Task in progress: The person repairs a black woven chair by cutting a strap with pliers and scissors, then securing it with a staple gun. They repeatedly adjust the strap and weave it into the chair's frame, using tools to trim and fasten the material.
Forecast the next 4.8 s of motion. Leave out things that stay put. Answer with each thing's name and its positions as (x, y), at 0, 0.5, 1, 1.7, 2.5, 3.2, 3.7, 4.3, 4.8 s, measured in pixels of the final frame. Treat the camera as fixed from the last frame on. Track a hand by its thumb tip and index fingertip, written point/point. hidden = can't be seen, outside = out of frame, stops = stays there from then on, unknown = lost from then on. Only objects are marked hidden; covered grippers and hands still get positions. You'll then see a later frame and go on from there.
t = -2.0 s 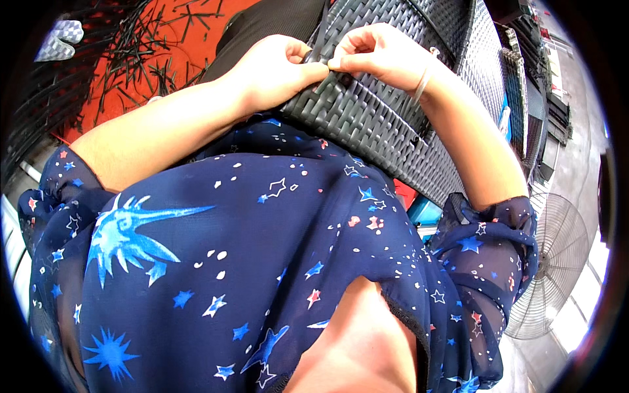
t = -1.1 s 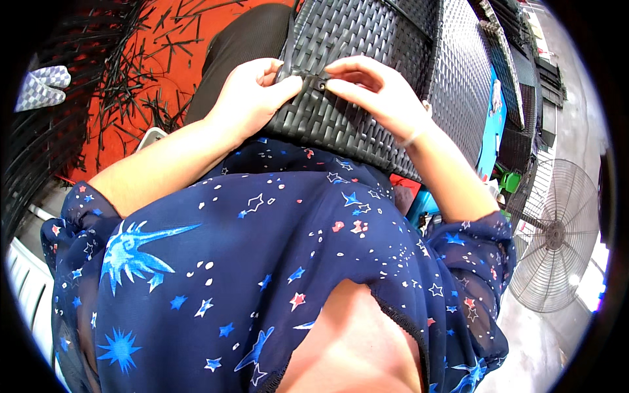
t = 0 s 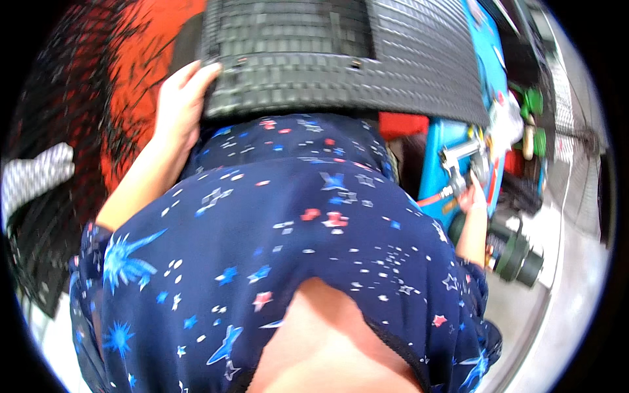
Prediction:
black woven chair: (349, 44) (322, 11) outside outside outside outside outside outside (340, 18)
black plastic strap: (203, 54) (213, 44) (223, 53) (227, 59) (230, 59) (230, 57) (230, 56) (198, 41) (191, 26)
gray pneumatic staple gun: (469, 160) (489, 185) outside (252, 33) (220, 42) (211, 45) (201, 48) outside (498, 138)
left hand: (213, 69)/(217, 68) (230, 59)/(234, 60) (236, 57)/(235, 71) (238, 63)/(238, 75) (244, 65)/(239, 73) (243, 63)/(238, 68) (244, 63)/(239, 69) (208, 65)/(196, 43) (211, 72)/(211, 53)
right hand: (472, 169)/(462, 173) (503, 176)/(499, 180) (457, 78)/(449, 42) (389, 92)/(356, 55) (379, 84)/(344, 40) (380, 78)/(342, 47) (383, 63)/(341, 42) (452, 62)/(445, 23) (507, 147)/(500, 134)

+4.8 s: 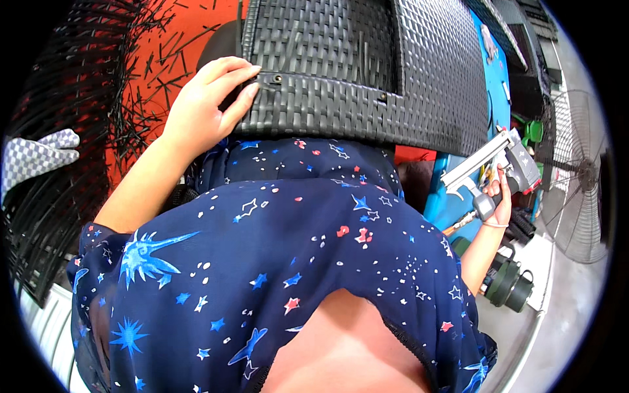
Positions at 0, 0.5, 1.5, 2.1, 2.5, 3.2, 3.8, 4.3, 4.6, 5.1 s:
black woven chair: (378, 59) (374, 69) (366, 78) (367, 61) (371, 58) (380, 52) (385, 60) (391, 82) (392, 91) (384, 83)
black plastic strap: (240, 39) (234, 44) (223, 52) (231, 48) (239, 54) (251, 60) (256, 72) (258, 77) stops
gray pneumatic staple gun: (496, 169) (464, 197) (467, 185) (467, 185) hidden hidden hidden hidden hidden hidden
left hand: (254, 90)/(255, 71) (228, 85)/(231, 70) (250, 95)/(233, 94) (242, 79)/(251, 82) (248, 84)/(260, 81) (272, 93)/(276, 90) (280, 107)/(285, 104) (270, 106)/(281, 107) (269, 106)/(279, 107) (279, 105)/(286, 106)
right hand: (504, 177)/(498, 165) (473, 203)/(465, 196) (485, 132)/(489, 123) (328, 98)/(326, 81) (293, 101)/(278, 82) (323, 89)/(297, 85) (341, 99)/(303, 97) (328, 107)/(318, 97) (331, 114)/(324, 100) (321, 97)/(335, 85)

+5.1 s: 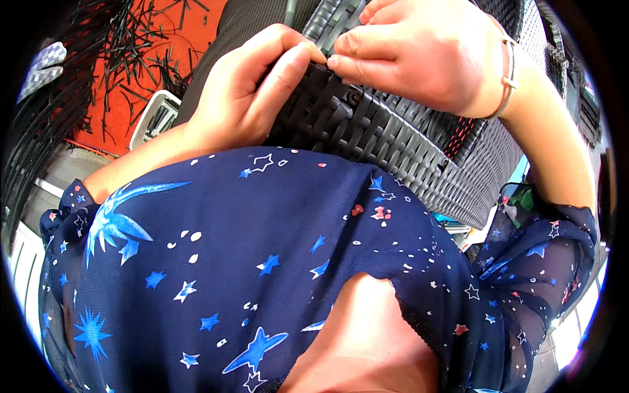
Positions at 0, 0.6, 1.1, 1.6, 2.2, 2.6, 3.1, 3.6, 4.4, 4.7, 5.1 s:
black woven chair: (447, 88) (451, 70) (457, 89) (448, 95) (433, 84) (449, 54) (454, 44) (449, 33) (451, 27) (449, 21) (448, 39)
black plastic strap: (290, 15) (293, 10) (293, 10) outside outside (279, 6) (300, 3) (302, 7) (304, 5) outside outside
left hand: (307, 56)/(315, 58) (313, 59)/(319, 57) (302, 54)/(314, 56) (278, 53)/(294, 40) (259, 44)/(278, 25) (261, 49)/(258, 13) (284, 43)/(299, 29) (284, 50)/(300, 35) (286, 49)/(298, 34) (289, 38)/(285, 2) (312, 4)/(310, 20)
right hand: (365, 67)/(388, 60) (372, 81)/(340, 58) (364, 84)/(336, 65) (363, 101)/(356, 63) (330, 84)/(326, 43) (349, 91)/(338, 43) (332, 43)/(311, 41) (325, 46)/(312, 49) (323, 38)/(314, 45) (337, 53)/(329, 32) (329, 60)/(331, 26)

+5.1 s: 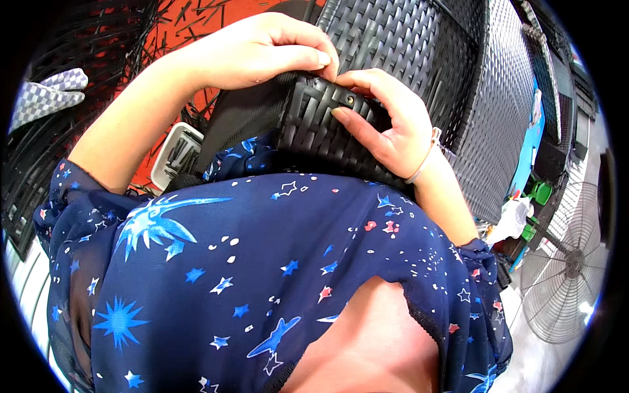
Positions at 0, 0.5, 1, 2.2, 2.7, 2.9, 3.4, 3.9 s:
black woven chair: (437, 79) (437, 96) (438, 102) (435, 114) (393, 98) (405, 89) (393, 64) (352, 11)
black plastic strap: (310, 12) (316, 18) (325, 13) (301, 12) (246, 14) (227, 17) (224, 26) (220, 25)
gray pneumatic staple gun: hidden hidden hidden (491, 243) (459, 216) (463, 222) (515, 225) (407, 112)
left hand: (323, 64)/(322, 76) (303, 63)/(312, 78) (318, 65)/(317, 78) (283, 59)/(288, 66) (230, 57)/(236, 62) (246, 58)/(250, 65) (257, 64)/(263, 71) (267, 62)/(275, 67)
right hand: (340, 110)/(339, 80) (332, 120)/(338, 89) (335, 120)/(339, 87) (452, 153)/(455, 140) (465, 232)/(448, 234) (468, 229)/(461, 223) (517, 225)/(516, 215) (425, 221)/(421, 166)

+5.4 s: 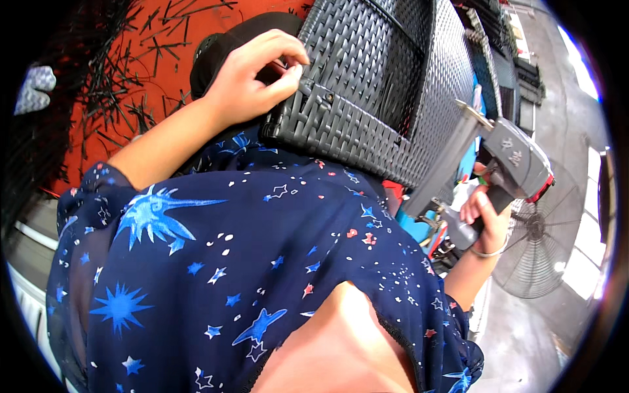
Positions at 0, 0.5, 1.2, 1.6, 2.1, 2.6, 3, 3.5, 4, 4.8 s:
black woven chair: (393, 79) (390, 101) (396, 111) (415, 111) (421, 119) (420, 131) (420, 136) (421, 130) (415, 135) (409, 144)
black plastic strap: (287, 65) (273, 76) (265, 79) (293, 92) (303, 132) (297, 134) (294, 129) (294, 123) (297, 118) (288, 110)
gray pneumatic staple gun: (491, 167) (445, 225) (423, 232) (430, 239) stops
left hand: (297, 72)/(302, 64) (271, 82)/(277, 73) (269, 66)/(273, 71) (298, 87)/(293, 87) (320, 152)/(303, 132) (314, 152)/(303, 136) (310, 146)/(303, 130) (308, 139)/(302, 126) (305, 133)/(299, 122) (302, 122)/(301, 115)
right hand: (478, 194)/(476, 166) (457, 230)/(450, 220) (424, 242)/(413, 243) (472, 171)/(477, 162) (350, 148)/(354, 110) (349, 147)/(352, 114) (345, 140)/(356, 114) (362, 120)/(361, 98) (339, 125)/(322, 120) (347, 86)/(328, 110)

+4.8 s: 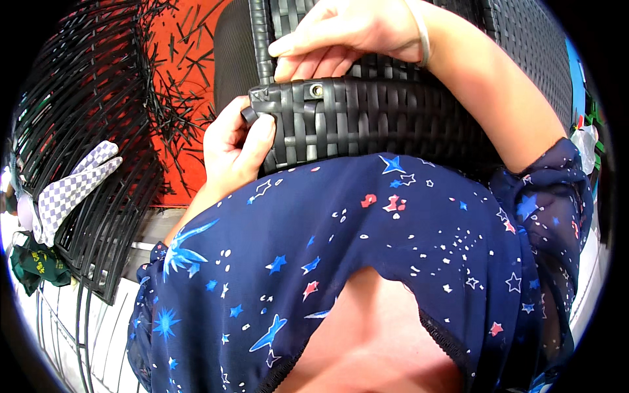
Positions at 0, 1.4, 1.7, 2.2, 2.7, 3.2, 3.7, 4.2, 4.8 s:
black woven chair: (432, 64) (428, 2) (441, 3) (425, 2) (453, 24) (425, 1) (422, 9) outside outside
black plastic strap: (250, 115) hidden hidden hidden (261, 72) (292, 63) (334, 71) (344, 64) (351, 61)
long metal weaving tool: hidden hidden hidden hidden (598, 173) (495, 12) (423, 48) (419, 35) (392, 36)
left hand: (268, 118)/(274, 103) (209, 62)/(221, 55) (212, 62)/(215, 50) (212, 78)/(222, 54) (285, 73)/(283, 81) (322, 72)/(296, 91) (360, 82)/(333, 91) (363, 77)/(344, 71) (377, 70)/(355, 81)
right hand: (272, 57)/(288, 87) (578, 146)/(575, 140) (549, 181)/(547, 180) (557, 143)/(563, 139) (594, 180)/(593, 171) (553, 74)/(556, 56) (513, 75)/(455, 49) (518, 46)/(457, 22) (455, 35)/(453, 26)

